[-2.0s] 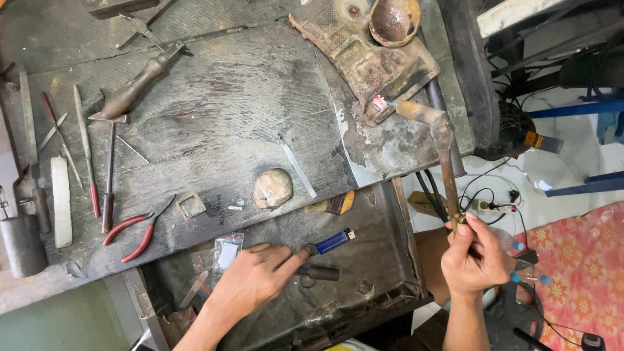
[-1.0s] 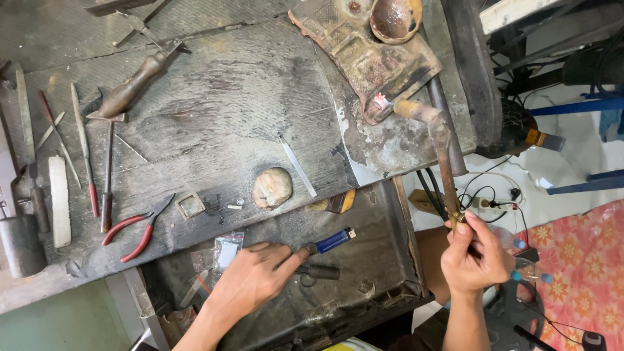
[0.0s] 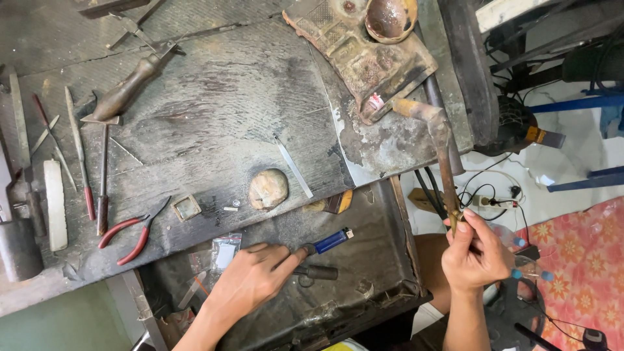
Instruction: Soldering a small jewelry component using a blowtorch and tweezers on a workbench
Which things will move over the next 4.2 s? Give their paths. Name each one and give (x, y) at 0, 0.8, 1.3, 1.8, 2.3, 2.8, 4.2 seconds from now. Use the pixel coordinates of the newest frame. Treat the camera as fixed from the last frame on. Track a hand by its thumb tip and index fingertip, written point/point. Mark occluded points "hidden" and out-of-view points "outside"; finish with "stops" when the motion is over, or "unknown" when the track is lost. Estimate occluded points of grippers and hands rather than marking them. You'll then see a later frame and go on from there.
brass blowtorch: (446, 170) (477, 14) (468, 11) stops
steel tweezers: (293, 169) (293, 169) (293, 169) (305, 155) (422, 117) (421, 119) (395, 141)
right hand: (467, 222)/(470, 213) (476, 28)/(498, 13) (425, 53)/(443, 45) (318, 173)/(311, 159) (421, 121)/(423, 115) (414, 119)/(416, 117) (391, 139)/(394, 136)

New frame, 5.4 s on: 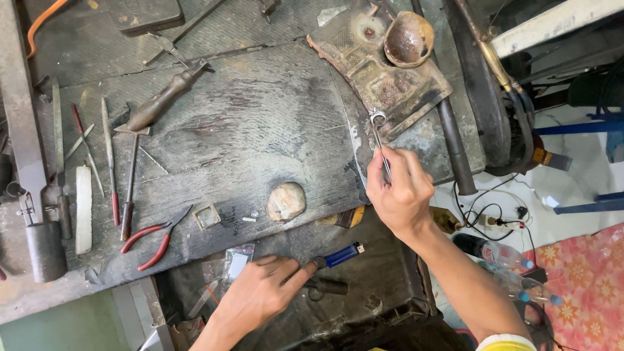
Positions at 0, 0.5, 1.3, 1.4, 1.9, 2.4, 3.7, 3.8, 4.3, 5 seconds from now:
steel tweezers: (382, 153) (379, 155) (376, 155) (376, 155) (382, 155) (413, 137) (384, 218) (383, 215) (388, 223) (400, 162)
small silver ring: (377, 118) (377, 118) (375, 119) (376, 119) (377, 118) (391, 112) (354, 224) (355, 222) (357, 223) (368, 144)
right hand: (380, 150)/(383, 149) (376, 151)/(380, 149) (374, 151)/(377, 155) (373, 151)/(378, 154) (378, 151)/(383, 151) (414, 136)/(414, 133) (395, 211)/(390, 210) (399, 207)/(391, 211) (405, 210)/(393, 214) (403, 155)/(406, 159)

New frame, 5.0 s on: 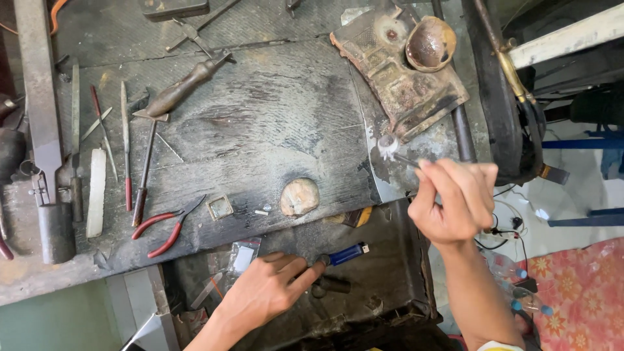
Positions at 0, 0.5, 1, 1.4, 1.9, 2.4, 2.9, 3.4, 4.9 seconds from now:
steel tweezers: (417, 165) (435, 126) (419, 141) (440, 111) (428, 76) (434, 89) (441, 129) (435, 107) (438, 122)
small silver ring: (387, 145) (418, 94) (398, 91) (398, 91) (398, 91) (407, 76) (406, 93) (408, 95) (410, 123)
right hand: (421, 158)/(423, 162) (430, 122)/(434, 124) (414, 139)/(420, 137) (441, 114)/(445, 110) (436, 73)/(438, 69) (438, 88)/(437, 89) (441, 129)/(443, 124) (438, 108)/(438, 108) (440, 120)/(436, 117)

